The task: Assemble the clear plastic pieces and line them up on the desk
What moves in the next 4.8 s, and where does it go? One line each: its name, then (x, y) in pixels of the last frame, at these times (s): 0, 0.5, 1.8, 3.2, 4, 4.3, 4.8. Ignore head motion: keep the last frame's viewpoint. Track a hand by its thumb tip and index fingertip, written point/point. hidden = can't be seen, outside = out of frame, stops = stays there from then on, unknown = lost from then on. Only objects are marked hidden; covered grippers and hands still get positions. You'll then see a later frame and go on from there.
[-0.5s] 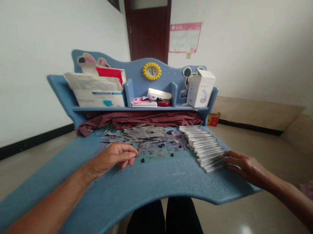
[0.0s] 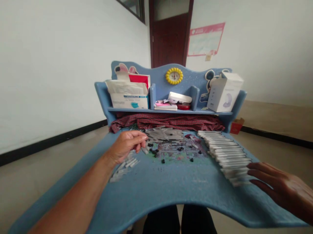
clear plastic pen barrel: hidden hidden (136, 132) (130, 131) (134, 134) (131, 134) (99, 118)
thin black ink refill: hidden hidden hidden hidden (152, 138) (144, 130) (118, 102)
left hand: (148, 138)/(148, 141) (139, 145)/(137, 148) (142, 134)/(144, 136) (139, 132)/(138, 136) (144, 135)/(143, 139) (139, 132)/(140, 134) (99, 121)/(100, 120)

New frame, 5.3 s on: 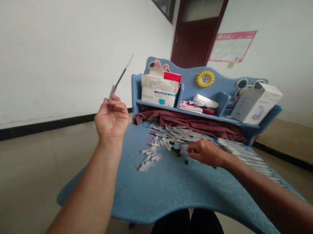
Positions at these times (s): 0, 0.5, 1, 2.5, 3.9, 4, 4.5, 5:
clear plastic pen barrel: (112, 93) (147, 104) (175, 135) (183, 139) (187, 143) stops
left hand: (110, 100)/(111, 98) (141, 107)/(144, 106) (177, 131)/(179, 132) (182, 138)/(184, 138) (185, 139)/(185, 140) stops
right hand: (191, 153)/(190, 155) (191, 163)/(189, 164) (196, 148)/(197, 150) (197, 148)/(194, 146) (194, 149)/(193, 156) (194, 150)/(193, 152) (195, 148)/(194, 156) (195, 149)/(194, 155)

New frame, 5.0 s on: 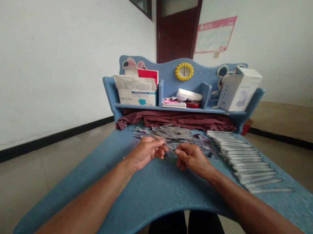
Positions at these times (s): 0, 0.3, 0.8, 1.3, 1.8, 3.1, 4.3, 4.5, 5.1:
clear plastic pen barrel: (168, 146) (168, 146) (164, 146) (158, 149) (163, 146) (154, 165) (157, 150) (157, 148) (159, 151)
small black end plug: (175, 151) (176, 153) (176, 157) (178, 162) hidden hidden hidden hidden hidden
clear plastic pen cap: hidden hidden hidden hidden hidden hidden (141, 136) (143, 134) (148, 136)
left hand: (165, 142)/(166, 143) (165, 143)/(166, 144) (164, 146)/(167, 146) (161, 156)/(166, 152) (159, 155)/(163, 150) (135, 156)/(135, 159) (142, 133)/(138, 134) (144, 132)/(141, 132) (150, 133)/(150, 134)
right hand: (174, 150)/(176, 157) (175, 149)/(176, 157) (175, 152)/(176, 162) (175, 156)/(176, 169) (175, 156)/(177, 163) (167, 171)/(169, 176) (170, 160)/(171, 166) (170, 160)/(170, 164) (168, 167)/(167, 169)

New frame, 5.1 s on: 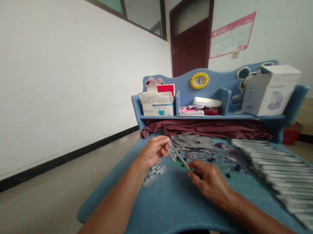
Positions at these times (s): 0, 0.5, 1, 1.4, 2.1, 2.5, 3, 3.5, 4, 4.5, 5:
clear plastic pen barrel: (180, 157) (181, 156) (183, 155) (183, 156) (179, 155) (182, 155) (180, 155) (183, 156) (182, 157) (181, 163) (180, 169)
clear plastic pen cap: (169, 143) (172, 143) (176, 143) (176, 144) (170, 143) (174, 143) (172, 142) (172, 147) (172, 148) (170, 156) (170, 163)
left hand: (170, 140)/(170, 141) (174, 140)/(173, 144) (177, 140)/(176, 145) (179, 141)/(176, 146) (173, 138)/(171, 145) (175, 139)/(175, 146) (173, 138)/(173, 145) (174, 142)/(171, 150) (175, 145)/(170, 153) (175, 140)/(174, 157) (178, 140)/(188, 159)
right hand: (190, 175)/(189, 177) (191, 171)/(191, 175) (193, 170)/(190, 171) (192, 171)/(192, 174) (190, 169)/(189, 173) (191, 170)/(189, 172) (189, 169)/(190, 174) (196, 169)/(196, 175) (195, 168)/(196, 171) (194, 175)/(196, 178) (192, 179)/(193, 182)

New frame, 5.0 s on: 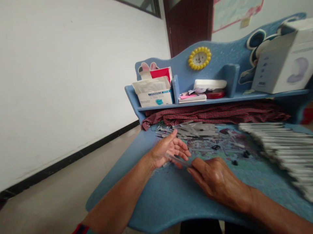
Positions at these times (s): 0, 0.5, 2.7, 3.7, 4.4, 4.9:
clear plastic pen barrel: (179, 161) (179, 163) (192, 152) (197, 153) (245, 151) (304, 151)
clear plastic pen cap: (168, 155) (169, 158) (192, 171) (188, 167) (233, 156) (277, 149)
left hand: (175, 130)/(188, 149) (182, 137)/(189, 161) (197, 164)/(198, 166) (195, 162)/(192, 165) (199, 160)/(194, 165) (192, 149)/(189, 154)
right hand: (191, 171)/(194, 173) (193, 174)/(194, 179) (186, 148)/(190, 151) (208, 140)/(205, 134) (267, 155)/(257, 154) outside

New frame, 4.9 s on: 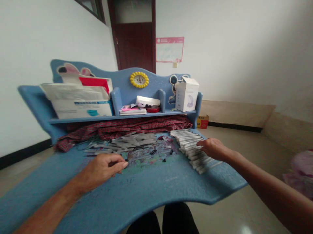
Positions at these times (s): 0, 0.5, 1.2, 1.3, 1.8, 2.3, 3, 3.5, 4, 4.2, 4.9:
clear plastic pen barrel: hidden hidden hidden hidden hidden (99, 150) (83, 150) (80, 152) (87, 152) (94, 152) (91, 151)
thin black ink refill: hidden hidden hidden hidden hidden hidden hidden hidden (132, 162) (118, 159) hidden
left hand: (129, 164)/(126, 170) (105, 166)/(98, 174) (105, 168)/(102, 173) (104, 168)/(102, 174) (104, 168)/(101, 173) (103, 151)/(109, 153) (91, 147)/(92, 151) (88, 148)/(88, 152) (93, 148)/(94, 152) (99, 149)/(101, 152) (94, 146)/(97, 150)
right hand: (204, 148)/(199, 147) (176, 162)/(176, 163) (136, 154)/(139, 153) (132, 153)/(135, 151) (132, 150)/(132, 151) (116, 155)/(119, 154) (126, 154)/(131, 155) (139, 164)/(142, 169) (137, 165)/(138, 169) (124, 163)/(127, 167) (129, 172)/(125, 175)

